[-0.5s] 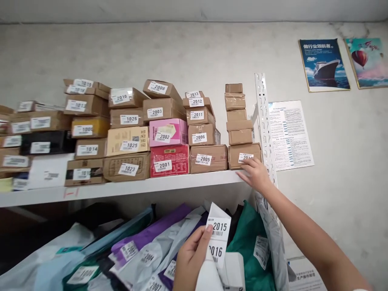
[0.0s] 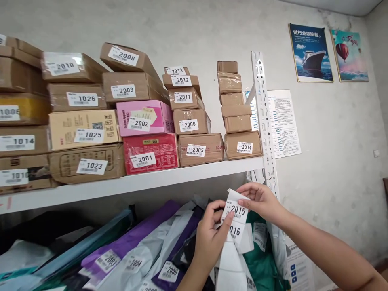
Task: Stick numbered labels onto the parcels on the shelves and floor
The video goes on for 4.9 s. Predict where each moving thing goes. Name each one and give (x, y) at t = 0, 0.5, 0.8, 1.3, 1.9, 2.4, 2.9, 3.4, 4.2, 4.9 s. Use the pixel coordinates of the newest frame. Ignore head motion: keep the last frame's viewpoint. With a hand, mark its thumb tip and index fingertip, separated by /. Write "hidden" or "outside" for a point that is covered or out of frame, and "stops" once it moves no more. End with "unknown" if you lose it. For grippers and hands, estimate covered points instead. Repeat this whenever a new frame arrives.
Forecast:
long strip of numbered labels: (233, 247) (230, 255) (230, 257) (230, 243) (231, 203) (231, 206) (240, 211) (238, 212) (236, 203) (241, 204)
white label 2015: (236, 212) (239, 218) (231, 209) (231, 196) (235, 125) (232, 154) (238, 126) stops
white label 2016: (233, 232) (233, 238) (230, 229) (232, 215) (238, 136) (239, 166) (246, 164) (242, 163) (230, 152) (235, 110)
white label 2017: hidden hidden hidden hidden (244, 148) (244, 177) (253, 175) (250, 174) (240, 163) (243, 159)
white label 2018: hidden hidden hidden hidden (250, 161) hidden hidden hidden hidden (249, 172)
white label 2010: hidden hidden hidden hidden (261, 175) (244, 193) (254, 190) (255, 189) hidden hidden
white label 2011: hidden hidden hidden hidden (258, 187) (256, 190) (255, 194) (253, 198) (244, 182) (244, 188)
left hand: (232, 211)/(230, 205) (234, 213)/(237, 210) (228, 210)/(226, 223) (229, 202)/(227, 211) (227, 177)/(224, 188) (238, 163)/(238, 167) (245, 173)/(241, 182) (241, 173)/(242, 177) (235, 160)/(235, 163) (240, 173)/(240, 182)
right hand: (237, 204)/(235, 195) (233, 211)/(233, 196) (230, 209)/(233, 203) (232, 190)/(234, 191) (236, 119)/(238, 115) (233, 147)/(234, 141) (240, 123)/(238, 117) (237, 130)/(237, 126) (231, 144)/(234, 144) (237, 108)/(236, 105)

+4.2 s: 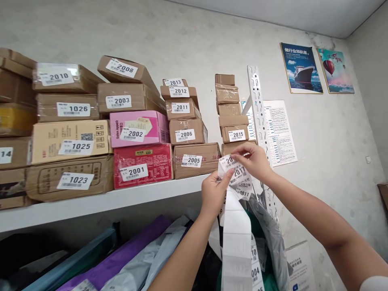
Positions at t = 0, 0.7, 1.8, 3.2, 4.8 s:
long strip of numbered labels: (235, 217) (240, 217) (231, 214) (227, 208) (231, 209)
white label 2016: (229, 162) (233, 120) stops
white label 2017: (238, 173) (242, 169) (233, 166) (232, 108) (231, 110)
white label 2018: hidden (247, 182) (236, 179) (224, 159) (222, 167)
white label 2011: (242, 193) (242, 200) (233, 195) hidden hidden
white label 2012: hidden hidden hidden (239, 183) (234, 191)
left hand: (234, 170)/(233, 174) (239, 184)/(239, 193) (233, 176)/(226, 168) (227, 181)/(223, 185) (232, 174)/(225, 179)
right hand: (230, 154)/(232, 154) (235, 118)/(233, 115) (230, 168)/(231, 164) (229, 103)/(232, 99) (226, 157)/(228, 160)

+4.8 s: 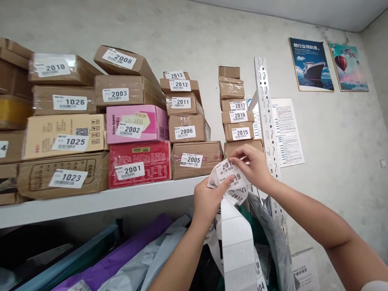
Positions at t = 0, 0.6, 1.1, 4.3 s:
long strip of numbered labels: (233, 218) (216, 215) (215, 221) hidden
white label 2018: (225, 168) (231, 88) (232, 88) (234, 90)
white label 2019: (236, 178) (224, 179) (222, 178) (229, 70)
white label 2012: (237, 197) (223, 190) (225, 192) hidden
left hand: (235, 177)/(228, 182) (215, 186)/(212, 193) (215, 186)/(209, 196) unknown
right hand: (229, 157)/(231, 161) (233, 86)/(231, 84) (230, 98)/(225, 101) (233, 70)/(229, 55)

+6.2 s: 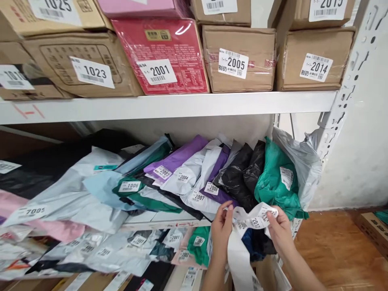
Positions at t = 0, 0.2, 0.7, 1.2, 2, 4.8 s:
long strip of numbered labels: (241, 238) (240, 228) (242, 229) (234, 223) (231, 218) hidden
white label 2010: (269, 213) (269, 210) (255, 202) (239, 185) (234, 181) (236, 177)
white label 2011: (257, 221) (261, 211) (250, 202) (238, 193) (234, 193) (259, 175)
white label 2012: hidden (254, 213) (246, 220) (236, 203) (234, 203) hidden
left hand: (232, 205)/(231, 202) (238, 190)/(227, 185) (237, 194)/(233, 190) (235, 190)/(232, 192) (233, 188)/(229, 197) unknown
right hand: (266, 211)/(264, 212) (267, 213)/(268, 211) (253, 203)/(250, 203) (242, 182)/(238, 185) (238, 179)/(236, 180) (272, 198)/(261, 186)

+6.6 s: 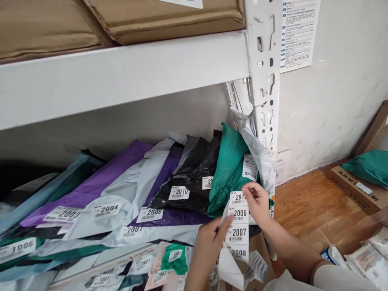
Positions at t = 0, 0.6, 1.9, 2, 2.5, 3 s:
long strip of numbered labels: (236, 234) outside outside outside outside outside
white label 2012: (239, 198) (229, 194) hidden hidden hidden hidden
left hand: (233, 216)/(227, 234) outside (257, 288)/(259, 289) (265, 289)/outside outside outside
right hand: (242, 188)/(241, 192) (224, 193)/(229, 191) (258, 274)/(263, 265) (267, 278)/(272, 269) outside/(203, 287) (214, 246)/(208, 249)

